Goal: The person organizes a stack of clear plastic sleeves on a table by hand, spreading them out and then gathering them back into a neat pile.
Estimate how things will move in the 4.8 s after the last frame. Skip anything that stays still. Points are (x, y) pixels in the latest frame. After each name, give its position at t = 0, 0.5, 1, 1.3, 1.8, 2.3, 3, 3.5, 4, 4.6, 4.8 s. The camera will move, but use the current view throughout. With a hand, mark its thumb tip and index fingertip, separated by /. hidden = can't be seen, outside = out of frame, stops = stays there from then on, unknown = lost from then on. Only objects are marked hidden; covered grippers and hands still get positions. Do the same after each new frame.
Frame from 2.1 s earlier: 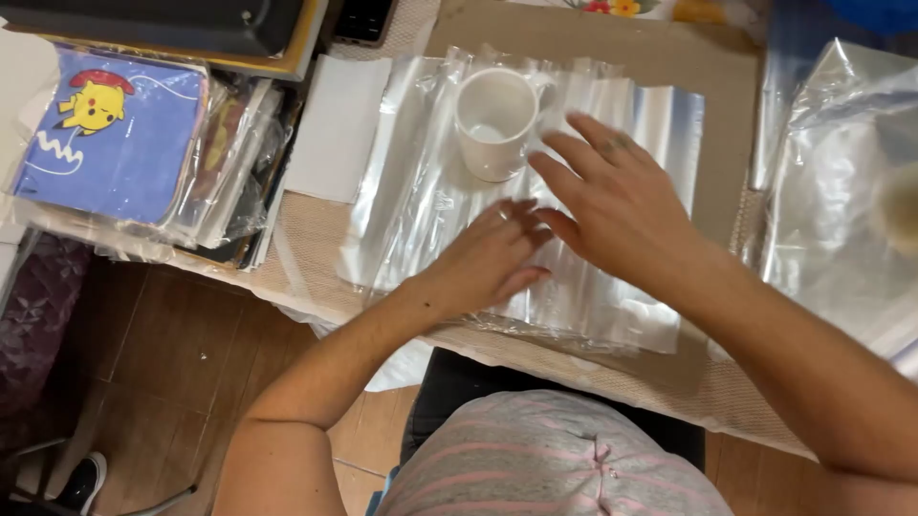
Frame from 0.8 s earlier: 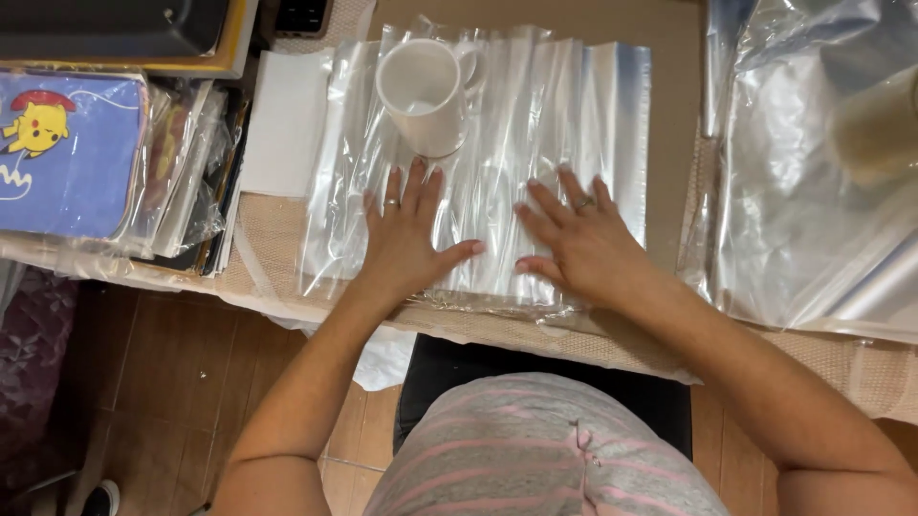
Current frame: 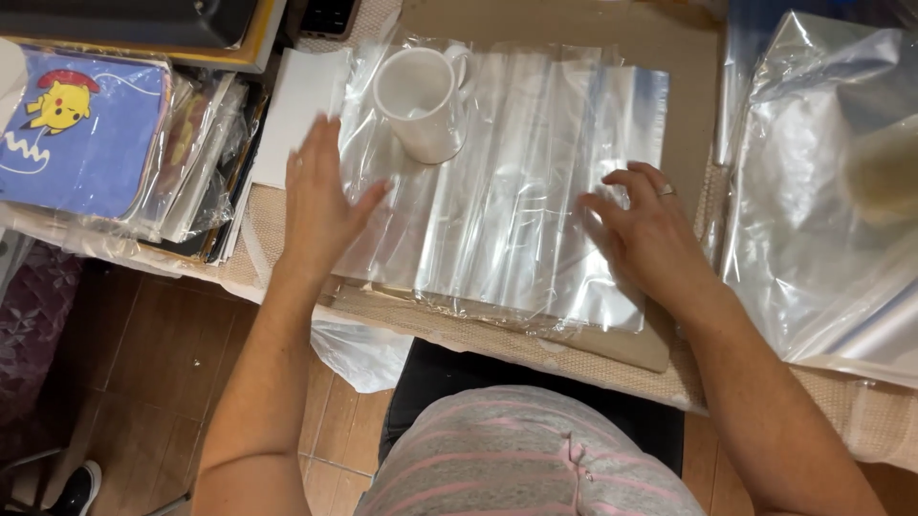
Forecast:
white ceramic mug: (420, 105) (428, 98) (435, 83) (439, 73) (393, 112) stops
left hand: (391, 186)/(342, 123) (436, 132)/(421, 131) unknown
right hand: (593, 226)/(582, 204) (542, 294)/(523, 238) (540, 296)/(527, 249) (537, 289)/(524, 243) (600, 254)/(592, 246) (552, 199)/(595, 153) (616, 147)/(621, 145) (595, 255)/(596, 233) (597, 296)/(574, 284) (605, 270)/(608, 275) (605, 257)/(600, 250)

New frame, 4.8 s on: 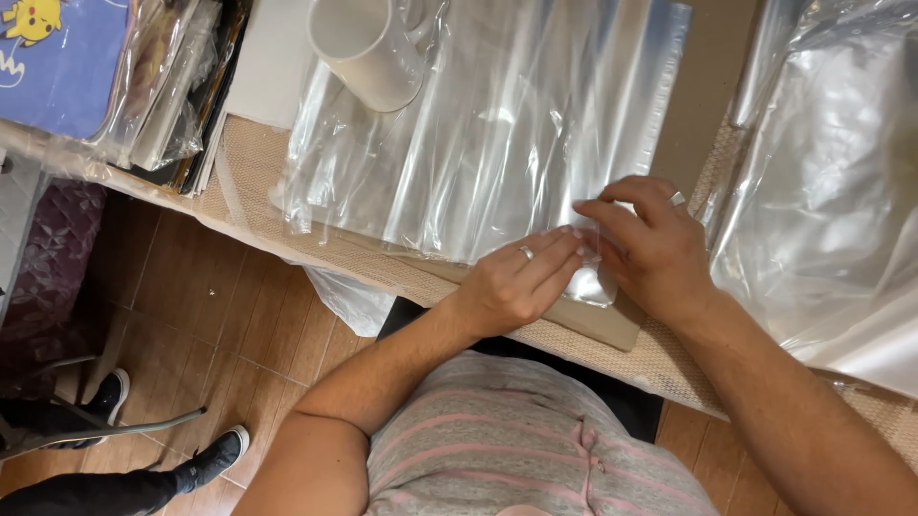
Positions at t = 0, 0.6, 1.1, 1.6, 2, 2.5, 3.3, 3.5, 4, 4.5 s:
white ceramic mug: (369, 47) (369, 47) (369, 47) (369, 47) (369, 47) (369, 47) (369, 47) outside outside outside
stack of clear plastic sleeves: (485, 135) (494, 139) (500, 128) (493, 125) (493, 126) (490, 125) (486, 119) (477, 98) (450, 63) (435, 48)
left hand: (578, 266)/(589, 251) (275, 131)/(280, 117) (339, 127)/(328, 122) (322, 149)/(292, 135) (329, 138)/(307, 147) (327, 129)/(292, 117) (360, 75)/(354, 66) (350, 40)/(333, 24) outside (491, 206)/(510, 139)
right hand: (589, 223)/(582, 215) (597, 227)/(595, 220) (597, 226)/(594, 216) (594, 228)/(592, 216) (595, 227)/(594, 216) (592, 223)/(593, 215) (594, 217)/(593, 207) (567, 200)/(569, 192) (498, 158)/(503, 163) (527, 167)/(522, 159)

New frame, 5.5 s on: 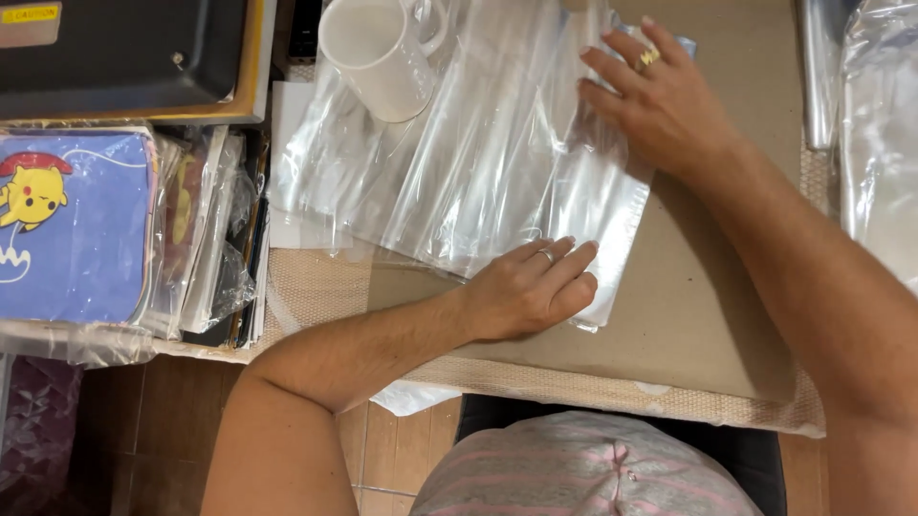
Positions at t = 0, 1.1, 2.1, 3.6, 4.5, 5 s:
stack of clear plastic sleeves: (480, 146) (492, 149) (492, 155) (504, 133) (493, 146) (496, 143)
left hand: (578, 268)/(573, 284) (553, 255)/(577, 238) (554, 258)/(562, 250) (532, 213)/(530, 210) (545, 249)/(548, 246) (547, 239)/(545, 234)
right hand: (605, 98)/(587, 85) (628, 258)/(619, 249) (593, 232)/(597, 226) (592, 291)/(586, 265) (591, 238)/(589, 234) (584, 307)/(574, 272)

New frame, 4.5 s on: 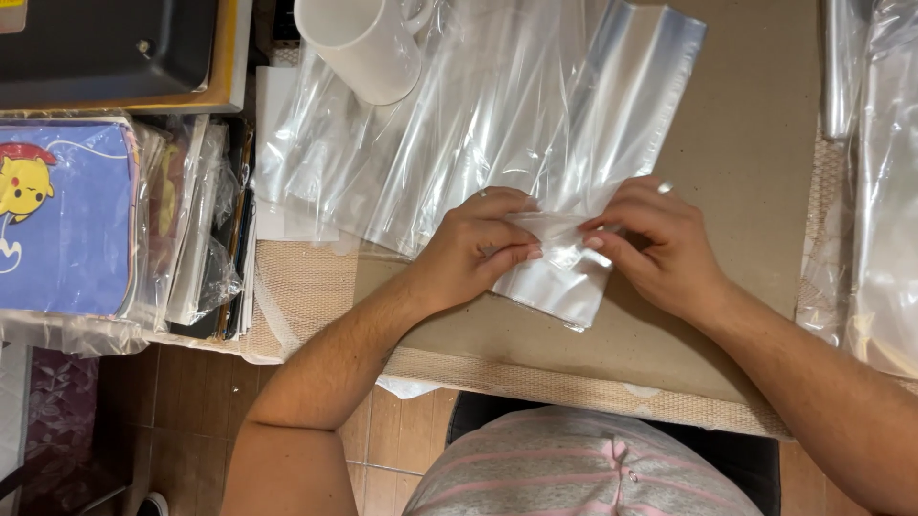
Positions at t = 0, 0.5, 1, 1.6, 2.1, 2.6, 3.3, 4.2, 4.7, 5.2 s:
left hand: (533, 250)/(537, 246) (534, 240)/(533, 235) (530, 259)/(556, 257) (520, 226)/(526, 223) (529, 251)/(546, 258) (543, 256)/(542, 258) (523, 255)/(534, 271) (525, 237)/(545, 237) (531, 256)/(532, 264) (537, 250)/(540, 246)
right hand: (581, 239)/(581, 235) (573, 311)/(563, 275) (571, 260)/(565, 258) (578, 307)/(560, 274) (578, 258)/(574, 256) (591, 239)/(587, 242) (578, 281)/(569, 275) (575, 282)/(566, 276) (585, 248)/(575, 252) (620, 268)/(621, 261)

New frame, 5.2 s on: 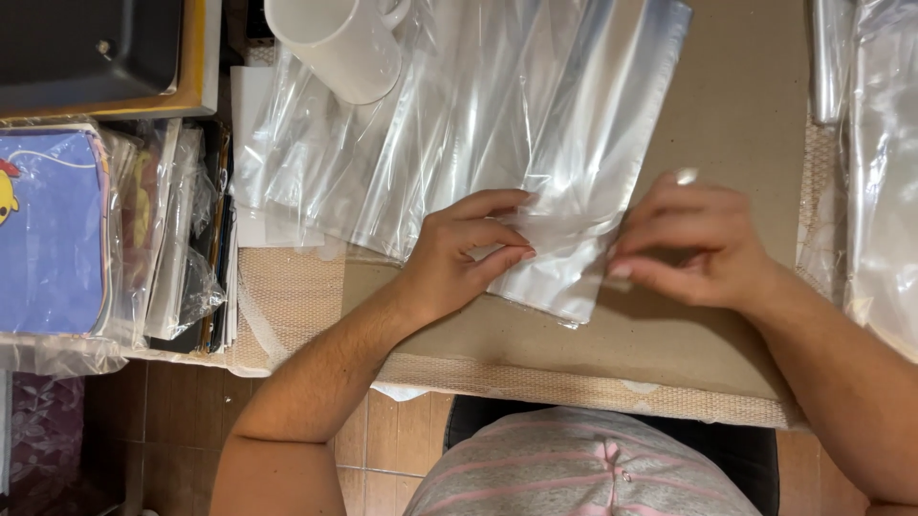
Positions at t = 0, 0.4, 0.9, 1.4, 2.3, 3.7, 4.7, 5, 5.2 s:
left hand: (527, 250)/(529, 247) (511, 237)/(527, 250) (527, 261)/(537, 252) (516, 244)/(497, 238) (523, 247)/(521, 234) (506, 236)/(532, 238) (514, 235)/(524, 255) (537, 278)/(539, 252) (526, 257)/(532, 254)
right hand: (612, 267)/(612, 259) (573, 288)/(573, 284) (577, 250)/(573, 245) (574, 290)/(579, 281) (600, 256)/(604, 242) (574, 288)/(572, 273) (573, 289)/(571, 270) (572, 252)/(573, 247) (588, 249)/(587, 238)

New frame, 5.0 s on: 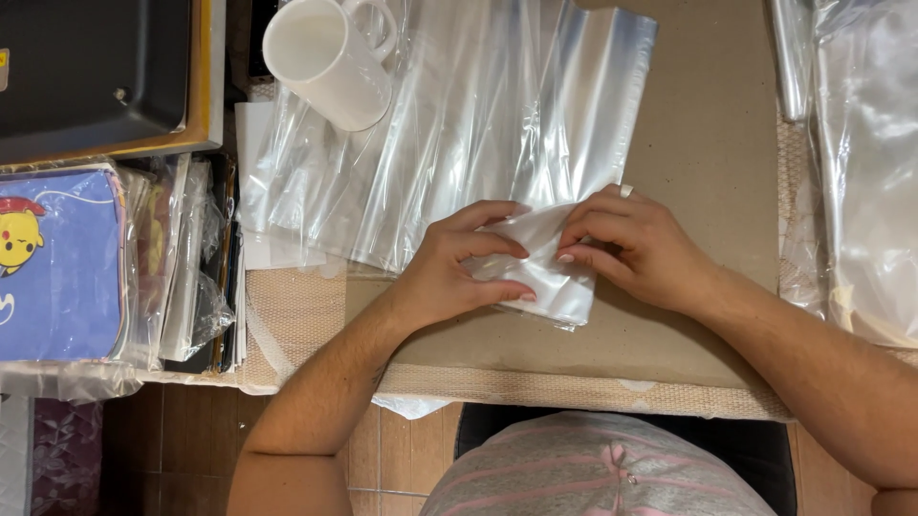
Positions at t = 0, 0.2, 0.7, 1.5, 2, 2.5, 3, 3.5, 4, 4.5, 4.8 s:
left hand: (526, 282)/(525, 257) (515, 263)/(520, 259) (501, 250)/(512, 263) (503, 247)/(487, 255) (519, 259)/(526, 256) (503, 247)/(520, 270) (519, 261)/(522, 263) (511, 258)/(524, 267) (518, 262)/(521, 263) (497, 243)/(525, 260) (502, 262)/(529, 272)
right hand: (559, 256)/(559, 251) (573, 252)/(572, 241) (558, 286)/(559, 270) (575, 298)/(562, 270) (572, 249)/(577, 241) (559, 286)/(562, 273) (568, 260)/(572, 253) (565, 276)/(567, 270) (574, 268)/(576, 262) (561, 280)/(560, 274) (563, 265)/(563, 260)

